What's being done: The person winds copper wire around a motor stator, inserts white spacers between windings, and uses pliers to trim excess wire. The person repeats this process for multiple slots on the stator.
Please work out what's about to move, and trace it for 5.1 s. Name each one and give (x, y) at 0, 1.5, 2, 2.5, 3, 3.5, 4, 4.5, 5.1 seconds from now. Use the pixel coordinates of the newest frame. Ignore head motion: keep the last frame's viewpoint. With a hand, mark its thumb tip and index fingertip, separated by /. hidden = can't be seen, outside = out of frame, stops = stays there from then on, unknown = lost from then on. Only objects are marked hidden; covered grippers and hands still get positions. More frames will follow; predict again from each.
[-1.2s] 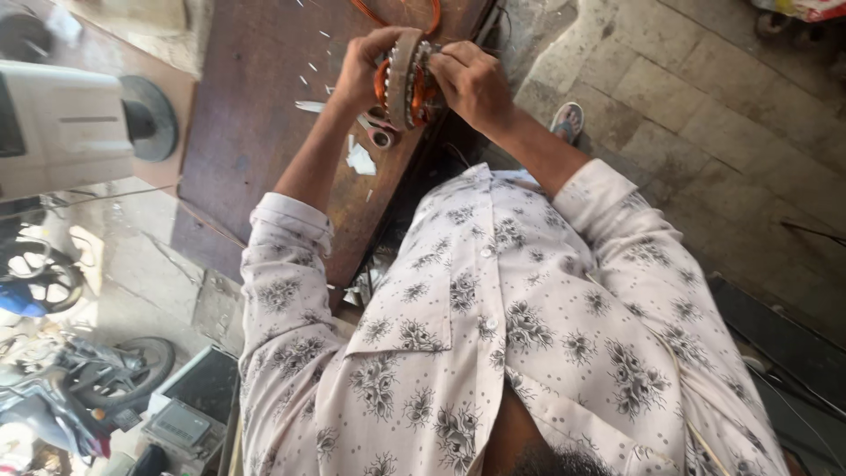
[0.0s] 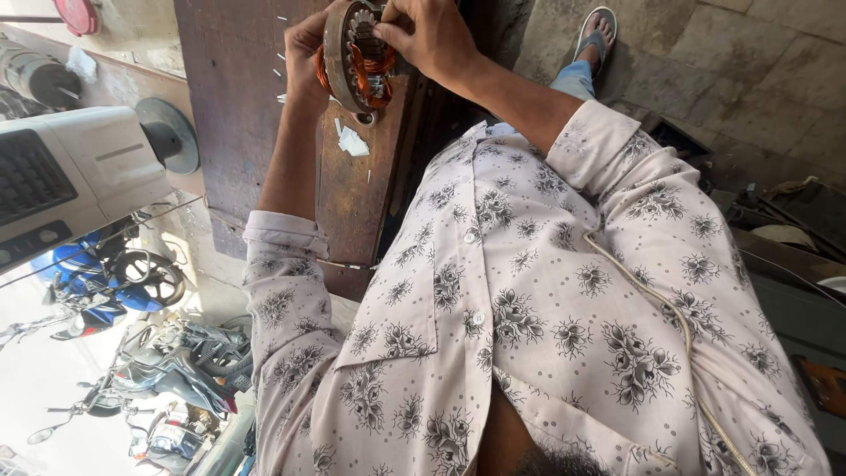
motor stator with copper windings: (354, 58) (356, 65) (355, 63) (353, 78) (358, 82) (360, 83) (357, 78) (361, 87) (358, 89)
left hand: (354, 41)/(354, 12) (365, 88)/(357, 60) (388, 121)/(364, 93) (388, 119)/(364, 83) (390, 122)/(360, 76) (390, 117)/(358, 66) (388, 108)/(368, 84) (394, 118)/(357, 62) (388, 114)/(353, 62)
right hand: (378, 36)/(389, 33) (388, 84)/(372, 50) (391, 79)/(378, 44) (388, 79)/(389, 63) (391, 77)/(397, 71) (391, 86)/(391, 75) (388, 78)/(390, 69) (396, 86)/(398, 74) (397, 91)/(399, 76)

